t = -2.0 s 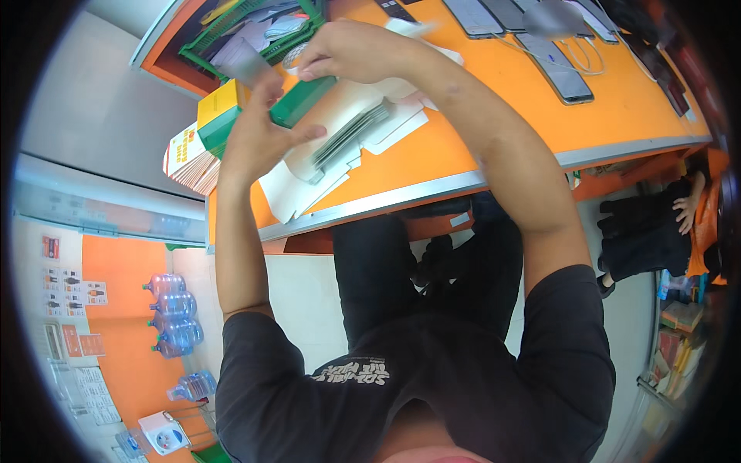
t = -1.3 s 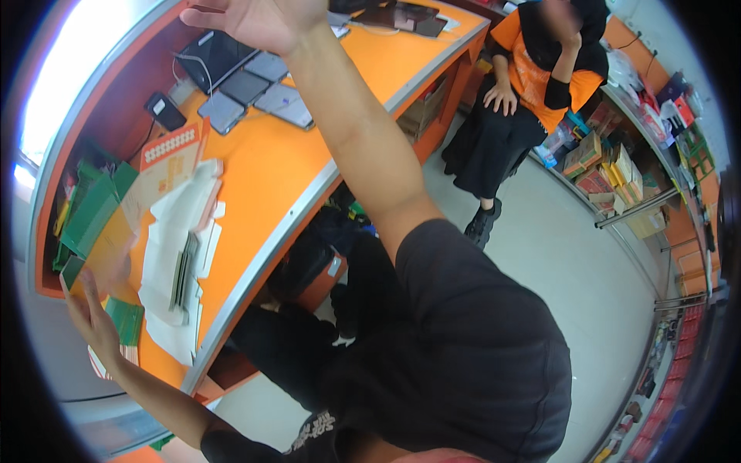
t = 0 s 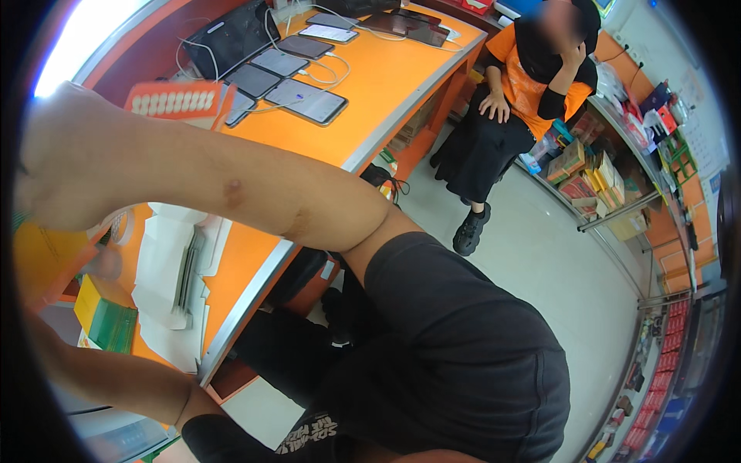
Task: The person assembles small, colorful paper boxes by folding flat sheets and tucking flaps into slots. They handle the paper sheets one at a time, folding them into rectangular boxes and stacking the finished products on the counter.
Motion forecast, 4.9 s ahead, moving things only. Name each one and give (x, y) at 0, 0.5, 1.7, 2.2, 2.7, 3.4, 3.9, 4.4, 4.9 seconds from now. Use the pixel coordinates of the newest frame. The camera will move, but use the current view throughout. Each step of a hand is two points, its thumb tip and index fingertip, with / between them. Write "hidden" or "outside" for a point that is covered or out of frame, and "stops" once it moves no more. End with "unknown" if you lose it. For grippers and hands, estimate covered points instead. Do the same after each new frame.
colorful printed paper box: (87, 231) (74, 191) (64, 197) (75, 196) (83, 200) (63, 207) (35, 208) (52, 194) (52, 197)

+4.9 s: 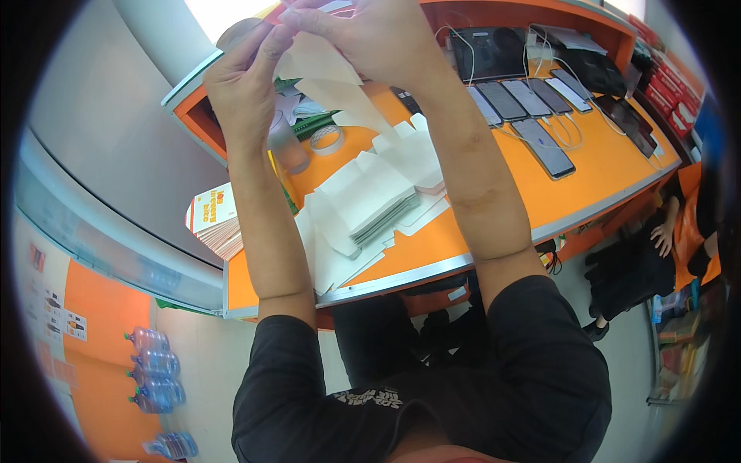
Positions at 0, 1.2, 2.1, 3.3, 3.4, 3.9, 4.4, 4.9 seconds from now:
colorful printed paper box: (324, 67) (329, 78) (304, 71) (240, 102) (241, 104) (264, 40) (243, 52) (239, 54)
left hand: (284, 30)/(288, 27) (353, 57)/(321, 34) (300, 33)/(298, 27) (176, 61)/(211, 37) (179, 64)/(214, 35) (303, 34)/(313, 26) (279, 29)/(296, 30) (273, 30)/(279, 32)
right hand: (295, 15)/(287, 13) (318, 6)/(322, 14) outside (308, 47)/outside (301, 59)/outside (309, 28)/(343, 13) (290, 55)/(314, 30) (301, 49)/(305, 18)

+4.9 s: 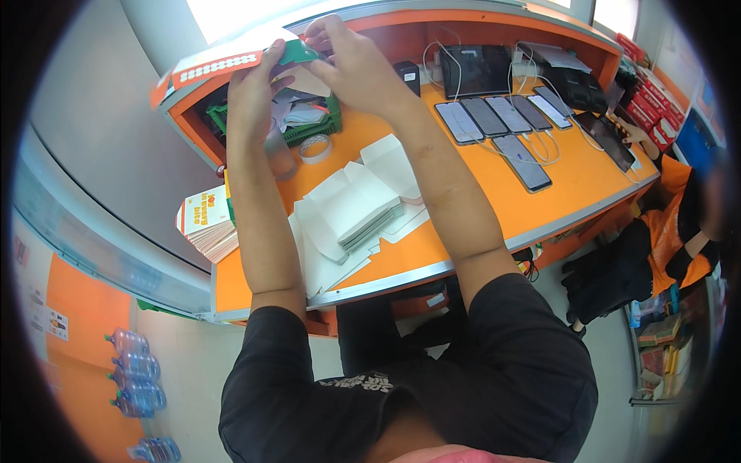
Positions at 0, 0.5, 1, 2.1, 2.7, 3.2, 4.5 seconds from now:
colorful printed paper box: (243, 63) (266, 64) (263, 74) (303, 53) (338, 80) (339, 90) (323, 100)
left hand: (279, 41)/(282, 43) (297, 52)/(297, 43) (289, 57)/(289, 44) (342, 92)/(341, 87) (273, 37)/(291, 40) (311, 36)/(307, 39) (306, 35)/(311, 29)
right hand: (303, 63)/(309, 32) (321, 36)/(321, 27) (316, 41)/(319, 35) (309, 63)/(316, 37) (330, 57)/(320, 47) (343, 23)/(338, 30) (321, 34)/(313, 24)

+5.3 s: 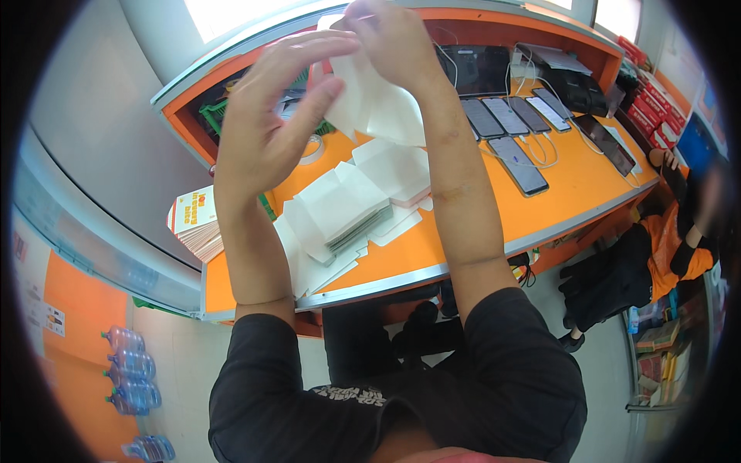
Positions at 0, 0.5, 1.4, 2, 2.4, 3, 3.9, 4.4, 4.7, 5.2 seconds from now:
colorful printed paper box: (370, 93) (309, 86) (295, 64) (316, 96) (318, 69) (339, 118) (322, 133) (323, 130) (323, 135) (316, 133)
left hand: (348, 86)/(348, 54) (269, 39)/(264, 51) (273, 54)/(279, 54) (283, 61)/(286, 69) (285, 39)/(286, 61) (287, 38)/(306, 48) (273, 41)/(284, 37) (258, 38)/(273, 45) (247, 35)/(273, 39) (246, 35)/(265, 40)
right hand: (350, 22)/(349, 19) (308, 59)/(303, 50) (298, 57)/(301, 54) (297, 84)/(302, 67) (297, 48)/(293, 37) (333, 19)/(334, 27) (313, 17)/(331, 38) (314, 14)/(331, 52) (310, 14)/(328, 47) (309, 17)/(325, 46)

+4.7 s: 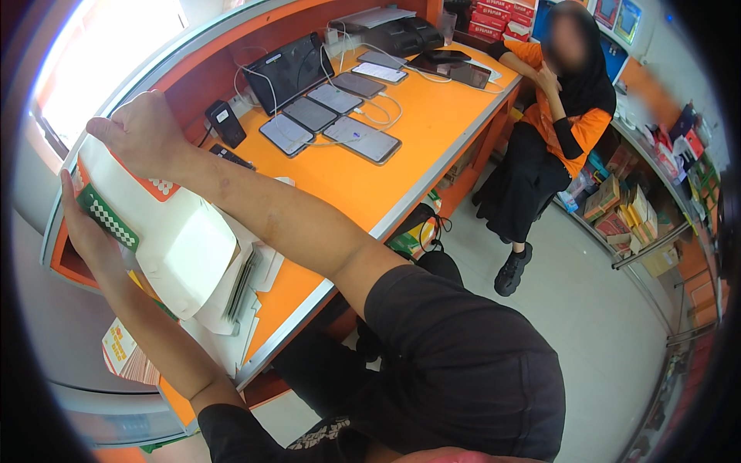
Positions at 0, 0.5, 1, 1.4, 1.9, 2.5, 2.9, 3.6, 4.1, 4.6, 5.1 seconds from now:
colorful printed paper box: (160, 226) (153, 228) (140, 229) (139, 228) (81, 244) (101, 313) (117, 324) (131, 332) (142, 328) (143, 322) (145, 333)
right hand: (93, 128)/(124, 145) (93, 132)/(121, 145) (94, 122)/(126, 142) (99, 116)/(124, 135) (115, 138)/(102, 183) (139, 284)/(95, 246) (144, 299)/(105, 277) (139, 331)/(117, 291) (133, 330)/(119, 292) (125, 308)/(125, 285) (120, 316)/(125, 296)

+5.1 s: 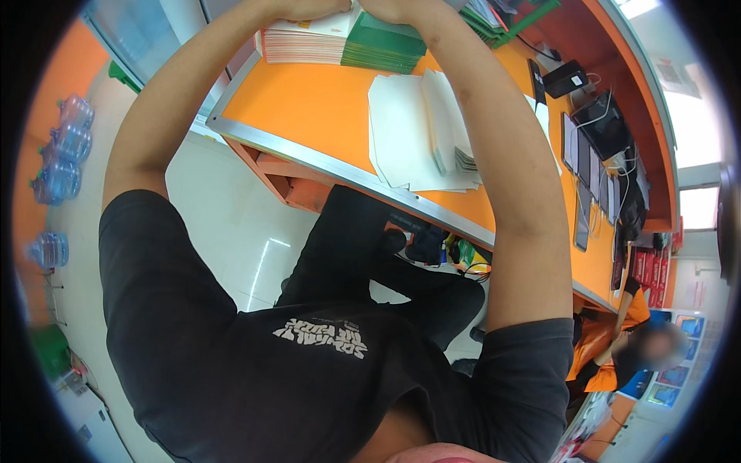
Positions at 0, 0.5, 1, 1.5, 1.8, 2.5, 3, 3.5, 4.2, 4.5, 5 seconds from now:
colorful printed paper box: (353, 23) (365, 21) (362, 17) (359, 13) (357, 11) (358, 5) outside stops
flat paper box sheet with green flap: (452, 125) (452, 125) (452, 125) (452, 125) (452, 125) (452, 125) (452, 125) (484, 114) (459, 120) (463, 125) (463, 128)
left hand: (355, 1)/outside (349, 2)/outside outside outside outside outside outside (475, 143)/(457, 120) (456, 114)/(439, 117) (460, 126)/(447, 126) (449, 121)/(441, 122)
right hand: outside outside outside (648, 394)/(670, 365) outside outside outside outside (460, 120)/(457, 113) (469, 133)/(458, 123) (475, 135)/(457, 125)

